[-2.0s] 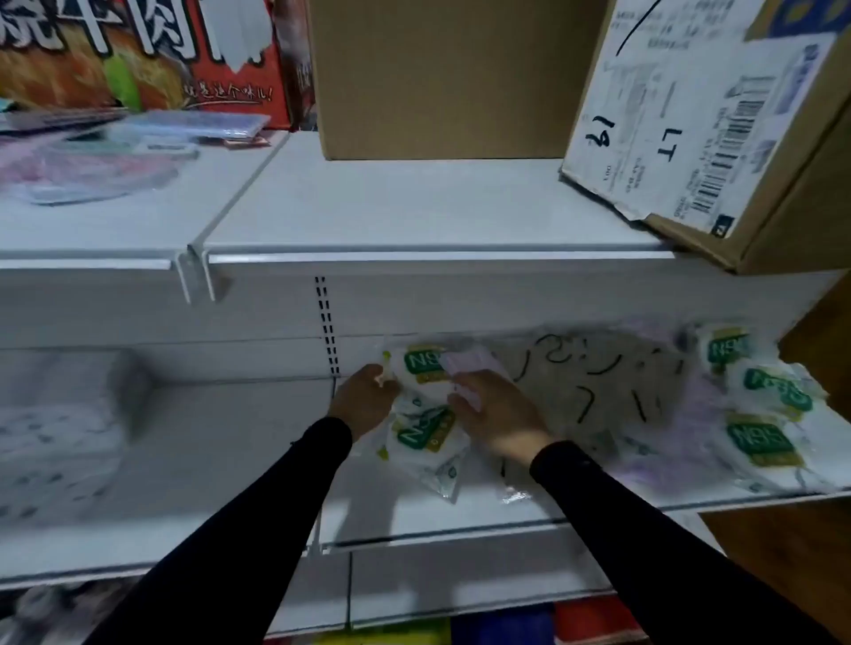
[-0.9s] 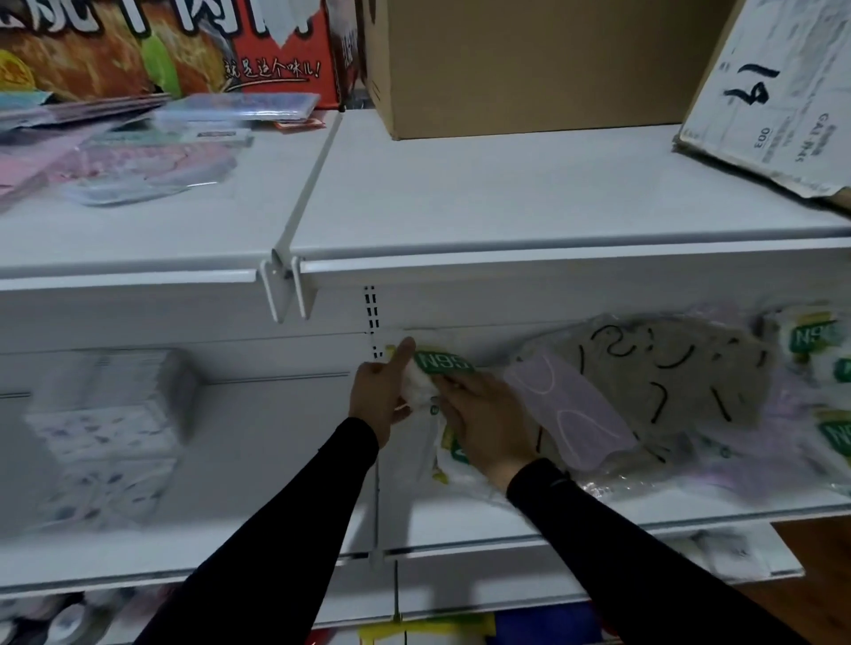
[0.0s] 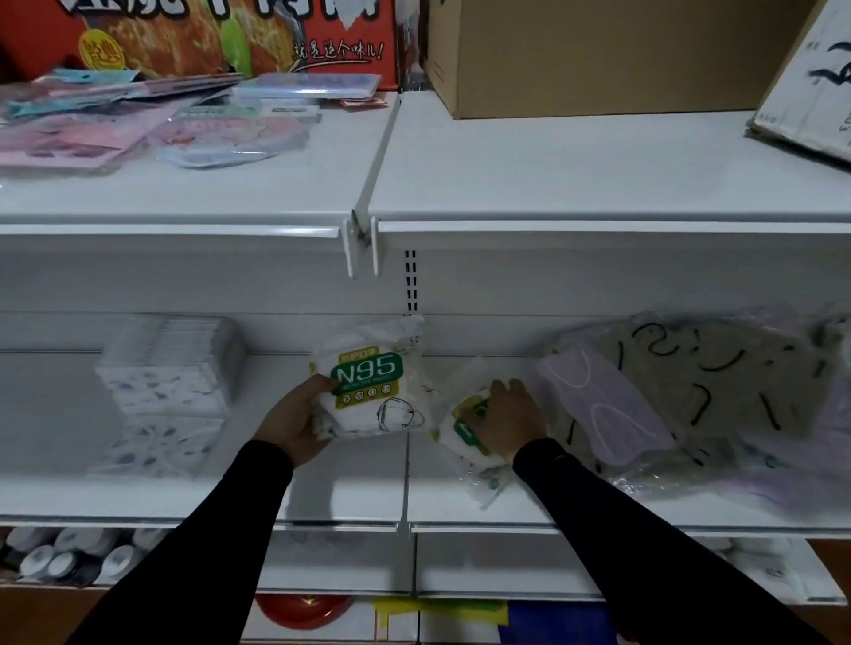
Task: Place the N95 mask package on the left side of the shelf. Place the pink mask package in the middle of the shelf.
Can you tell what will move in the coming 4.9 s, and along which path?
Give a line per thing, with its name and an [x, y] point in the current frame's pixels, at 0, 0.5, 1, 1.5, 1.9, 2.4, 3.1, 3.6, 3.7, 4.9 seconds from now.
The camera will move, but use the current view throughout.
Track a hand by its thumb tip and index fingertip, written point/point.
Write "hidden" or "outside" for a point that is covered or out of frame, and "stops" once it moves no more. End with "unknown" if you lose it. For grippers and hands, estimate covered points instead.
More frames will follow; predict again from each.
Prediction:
N95 mask package: [372, 382] [411, 415] [344, 395] [303, 371] [302, 369] [287, 370] stops
N95 mask package: [475, 432] [419, 467] hidden hidden hidden hidden hidden hidden hidden hidden
thin pink mask package: [605, 406] [605, 406] [605, 406] [605, 406] [605, 406] [605, 406] [590, 404] [516, 403] [474, 398] [421, 396]
left hand: [340, 384]/[360, 379] [373, 396]/[381, 409] [309, 376]/[306, 398] [256, 356]/[269, 362] [259, 350]/[246, 364] [418, 341]/[411, 328] [586, 416]/[565, 422] [492, 389]/[500, 400] [454, 386]/[460, 392] [476, 402]/[469, 391]
right hand: [465, 408]/[493, 393] [469, 385]/[464, 422] [362, 376]/[364, 398] [313, 357]/[320, 355] [354, 355]/[354, 361] [500, 374]/[504, 361] [609, 431]/[601, 431] [608, 430]/[607, 426] [601, 427]/[610, 419] [562, 379]/[568, 381]

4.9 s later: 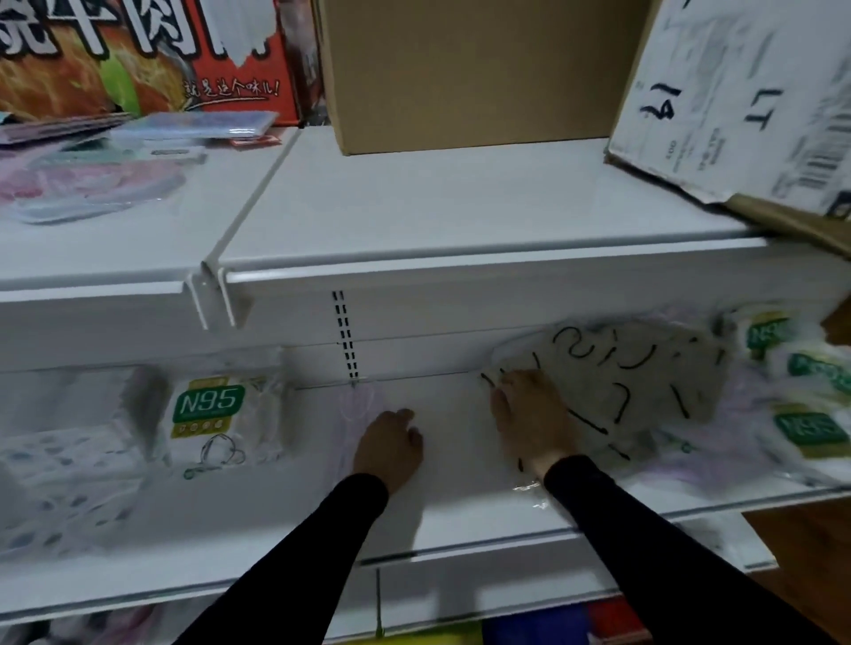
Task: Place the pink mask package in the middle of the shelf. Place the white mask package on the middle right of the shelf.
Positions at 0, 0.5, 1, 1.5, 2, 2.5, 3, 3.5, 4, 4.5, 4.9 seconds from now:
thin pink mask package: [359, 426] [380, 443] stops
stack of white masks with black ear loops: [612, 383] [554, 398] [513, 414] [499, 447] [512, 431] [492, 404] [507, 411] [514, 420] [553, 406] [576, 398] [552, 378]
left hand: [415, 424]/[409, 414] [509, 414]/[502, 419] [504, 412]/[500, 415] [507, 441]/[504, 432] [508, 428]/[515, 418] [499, 393]/[507, 384] [522, 401]/[515, 399] [528, 404]/[522, 392] [564, 383]/[564, 373] [607, 379]/[598, 368] [589, 361]/[568, 356]
right hand: [495, 392]/[503, 393] [563, 410]/[562, 408] [555, 417]/[542, 418] [563, 419]/[551, 403] [592, 420]/[568, 400] [581, 441]/[561, 426] [616, 426]/[619, 427] [680, 381]/[684, 388] [687, 367]/[705, 356] [626, 379]/[638, 350] [604, 355]/[593, 343]

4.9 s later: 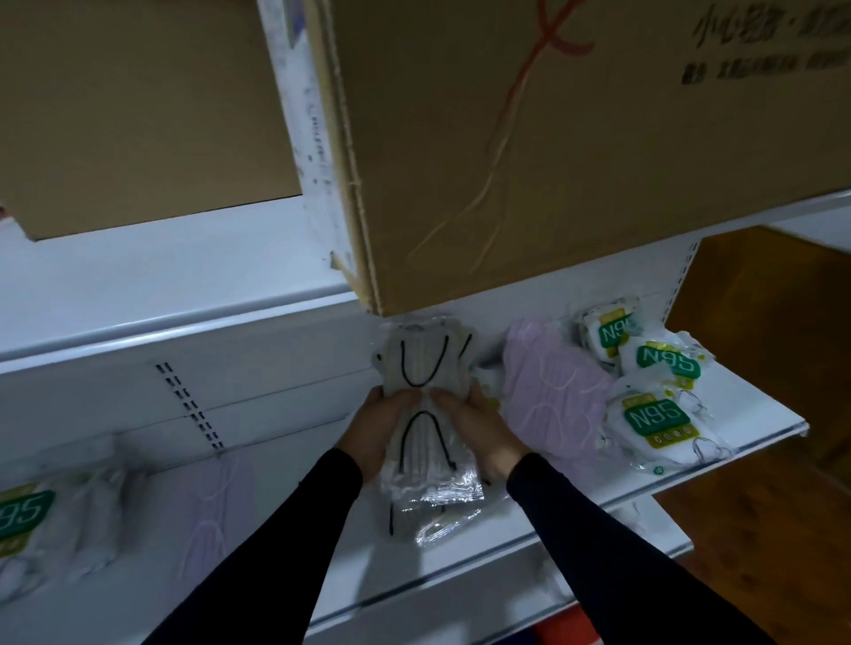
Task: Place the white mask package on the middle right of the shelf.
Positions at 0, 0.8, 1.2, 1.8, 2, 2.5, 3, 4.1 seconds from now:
stack of white masks with black ear loops: [428, 410] [184, 479] [203, 479] [252, 477] [239, 481] [255, 477] [241, 483] [314, 434]
left hand: [423, 395]/[418, 389] [160, 465]/[210, 463] [188, 475]/[219, 477] [238, 469]/[251, 462] [192, 464]/[242, 462] [220, 493]/[257, 476] [213, 497]/[232, 474] [326, 439]/[323, 424]
right hand: [428, 388]/[431, 374] [297, 406]/[271, 433] [278, 417]/[258, 444] [237, 429]/[227, 440] [240, 460]/[249, 446] [241, 458]/[265, 439] [299, 439]/[300, 431] [289, 420]/[306, 425]

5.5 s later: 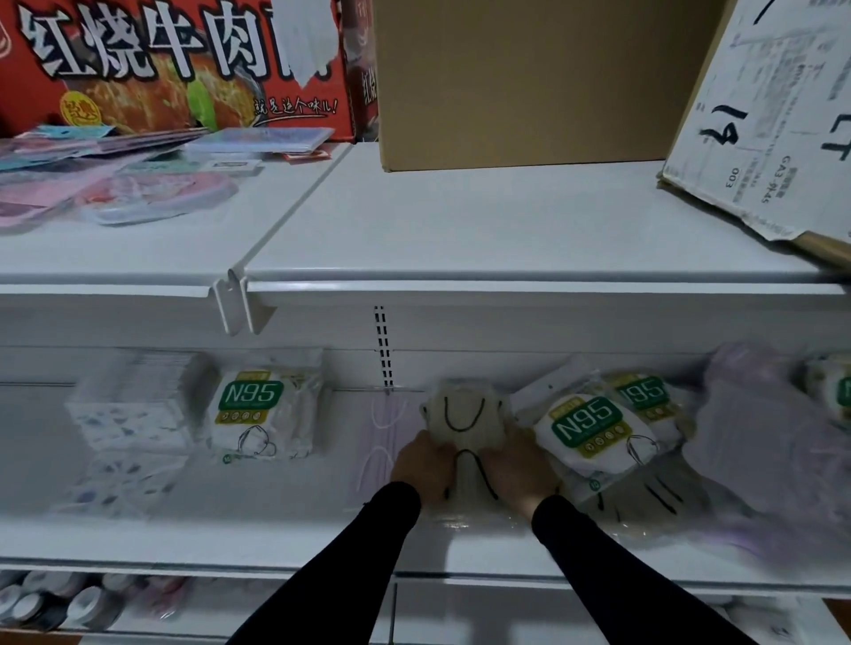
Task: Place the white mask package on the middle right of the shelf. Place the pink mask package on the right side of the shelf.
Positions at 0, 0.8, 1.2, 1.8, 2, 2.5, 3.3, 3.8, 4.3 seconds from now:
stack of pink mask packages: [769, 430] [769, 430] [769, 430] [769, 430] [769, 430] [789, 432] [800, 435] [793, 432] [767, 419]
N95 mask package: [593, 428] [593, 428] [581, 424] [585, 422] [595, 426] [633, 428] stops
left hand: [451, 444]/[442, 448] [386, 455]/[385, 427] [511, 413]/[501, 387] [617, 481]/[590, 416] [617, 482]/[608, 418] [673, 492]/[639, 418] [794, 455]/[761, 438] [787, 434]/[742, 396] [797, 432]/[759, 413]
right hand: [481, 452]/[485, 437] [476, 449]/[491, 457] [584, 433]/[582, 430] [709, 481]/[720, 432] [703, 497]/[732, 444] [805, 483]/[801, 482] outside [837, 489]/[828, 489] outside

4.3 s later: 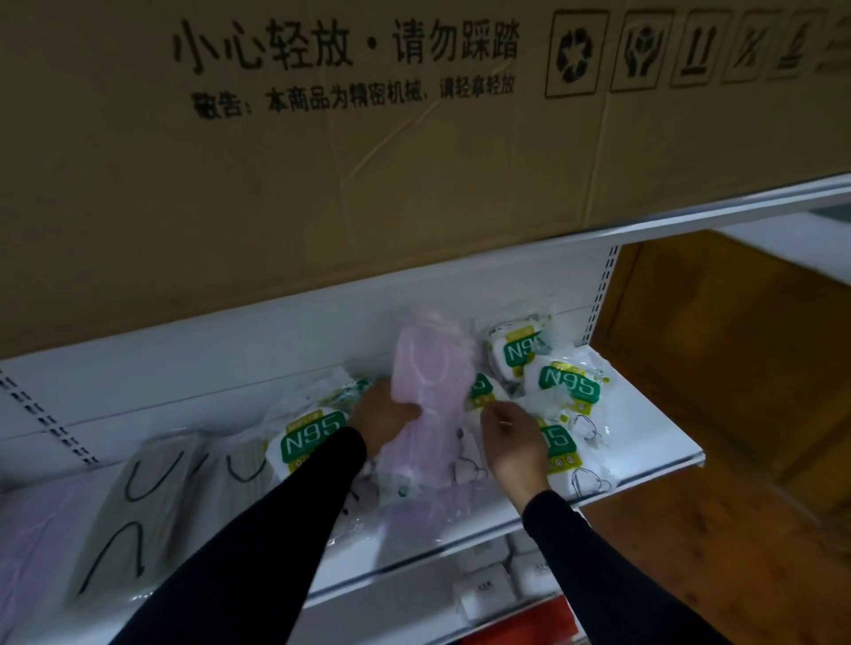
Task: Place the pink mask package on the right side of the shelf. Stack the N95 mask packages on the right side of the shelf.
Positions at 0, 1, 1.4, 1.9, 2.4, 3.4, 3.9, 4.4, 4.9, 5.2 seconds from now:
stack of pink mask packages: [429, 399] [110, 517] [20, 542] [32, 543] [36, 539] [30, 546] stops
N95 mask package: [314, 442] [314, 442] [314, 442] [314, 442] [314, 442] [304, 445] [320, 432] [424, 414] [439, 425] [478, 379]
N95 mask package: [479, 406] [479, 406] [479, 406] [479, 406] [479, 406] [479, 406] [479, 406] [437, 467] [438, 471] hidden
left hand: [427, 409]/[417, 397] [44, 549]/[52, 525] outside [0, 579]/outside [22, 612]/outside [229, 451]/[234, 456] [296, 428]/[283, 428] [402, 416]/[394, 417] [431, 420]/[396, 411] [465, 376]/[421, 356]
right hand: [485, 413]/[478, 418] [97, 513]/[118, 501] [18, 571]/[18, 569] [41, 566]/[76, 542] [27, 555]/[67, 547] [321, 452]/[347, 434] [350, 455]/[367, 467] [451, 393]/[466, 393] [450, 419]/[470, 407] [494, 376]/[501, 360]

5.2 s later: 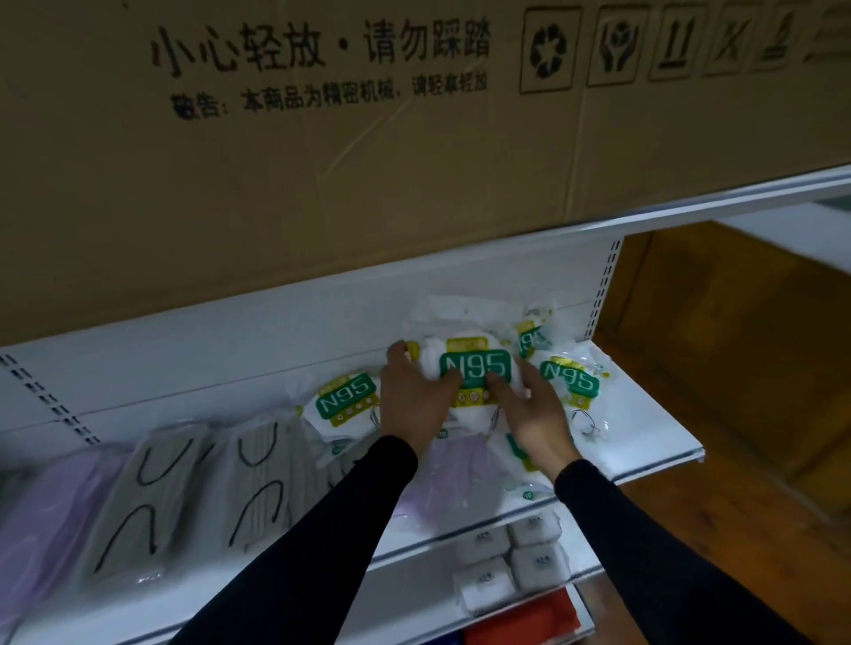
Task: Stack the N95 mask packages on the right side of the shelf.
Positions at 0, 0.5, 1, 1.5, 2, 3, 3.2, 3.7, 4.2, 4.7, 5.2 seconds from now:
N95 mask package: [475, 372] [544, 427] [537, 397] [284, 412] outside outside outside outside stops
N95 mask package: [532, 455] [554, 473] hidden hidden hidden hidden hidden hidden hidden hidden hidden
left hand: [461, 370]/[418, 350] [542, 427]/[492, 429] [524, 403]/[489, 402] [237, 435]/[221, 441] outside outside outside outside [252, 448]/[255, 420] [330, 443]/[318, 427] [353, 429]/[337, 420]
right hand: [490, 370]/[498, 354] [573, 411]/[599, 454] [567, 384]/[569, 393] [290, 418]/[287, 431] outside outside outside outside/[30, 484] [370, 464]/[378, 445] [418, 435]/[427, 419] [367, 418]/[382, 409]

